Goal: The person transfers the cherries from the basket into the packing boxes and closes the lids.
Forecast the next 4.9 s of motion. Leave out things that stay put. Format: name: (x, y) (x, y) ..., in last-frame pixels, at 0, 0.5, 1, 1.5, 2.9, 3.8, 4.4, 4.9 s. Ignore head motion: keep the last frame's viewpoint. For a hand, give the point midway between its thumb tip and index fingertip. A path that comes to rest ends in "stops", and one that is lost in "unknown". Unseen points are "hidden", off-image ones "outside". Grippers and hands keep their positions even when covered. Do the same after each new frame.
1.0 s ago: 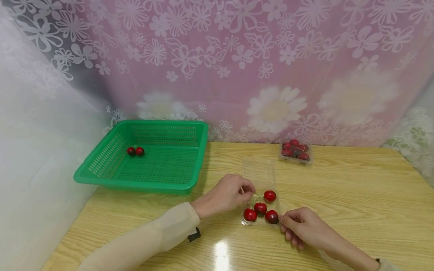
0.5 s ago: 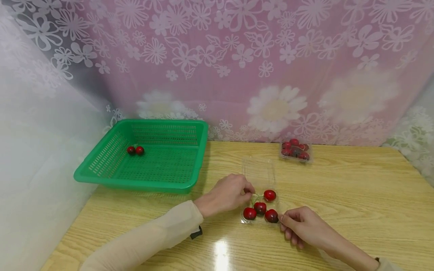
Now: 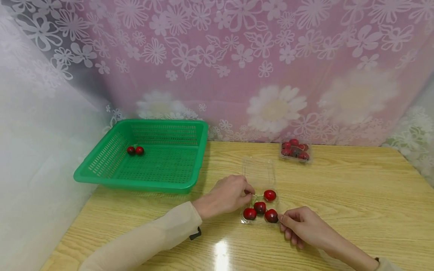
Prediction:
pair of red cherries on a green stem: (136, 151) (136, 151) (136, 151) (136, 151) (138, 152) (149, 150) stops
left hand: (257, 195) (259, 197) (252, 176) (219, 129) (145, 148) (145, 151) (149, 149) (151, 147)

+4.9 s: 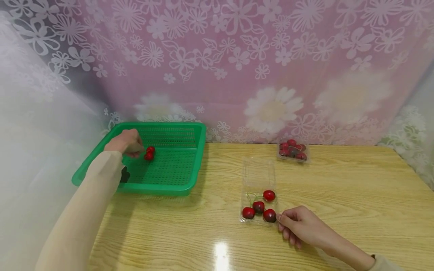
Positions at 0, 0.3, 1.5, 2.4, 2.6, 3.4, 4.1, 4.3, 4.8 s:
pair of red cherries on a green stem: (149, 154) (150, 148) (160, 137) (180, 139) (187, 141) (216, 157) (229, 173) (232, 177) (243, 189)
left hand: (149, 149) (150, 145) (160, 137) (177, 136) (183, 138) (211, 158) (226, 173) (228, 177) (239, 188)

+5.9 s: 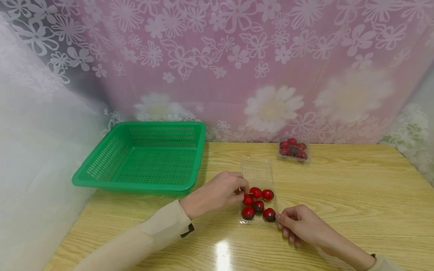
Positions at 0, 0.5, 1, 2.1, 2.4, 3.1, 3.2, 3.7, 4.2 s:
left hand: (249, 195) (257, 197) (266, 206) (250, 206) (245, 221) (245, 224) (244, 224) (241, 221) (242, 216)
right hand: (281, 222) (280, 222) (280, 222) (280, 222) (279, 220) (279, 158) (277, 158) (270, 154) (274, 152)

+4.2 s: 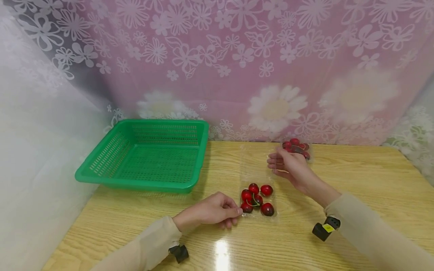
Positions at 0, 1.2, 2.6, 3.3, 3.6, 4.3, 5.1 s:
right hand: (277, 152) (278, 161) (277, 184) (276, 194) (276, 195) (285, 208) (282, 216)

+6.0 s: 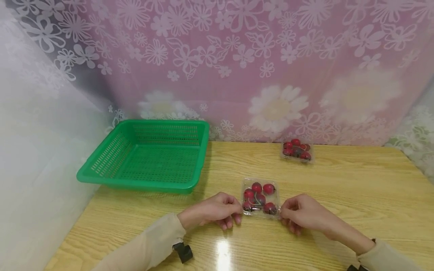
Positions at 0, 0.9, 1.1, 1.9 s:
pair of red cherries on a green stem: (253, 191) (251, 170) (252, 159) (254, 151)
clear plastic clamshell box: (261, 198) (257, 175) (258, 164) (262, 155)
left hand: (246, 213) (234, 217) (233, 216) (220, 198)
right hand: (284, 213) (265, 184) (265, 172) (266, 162)

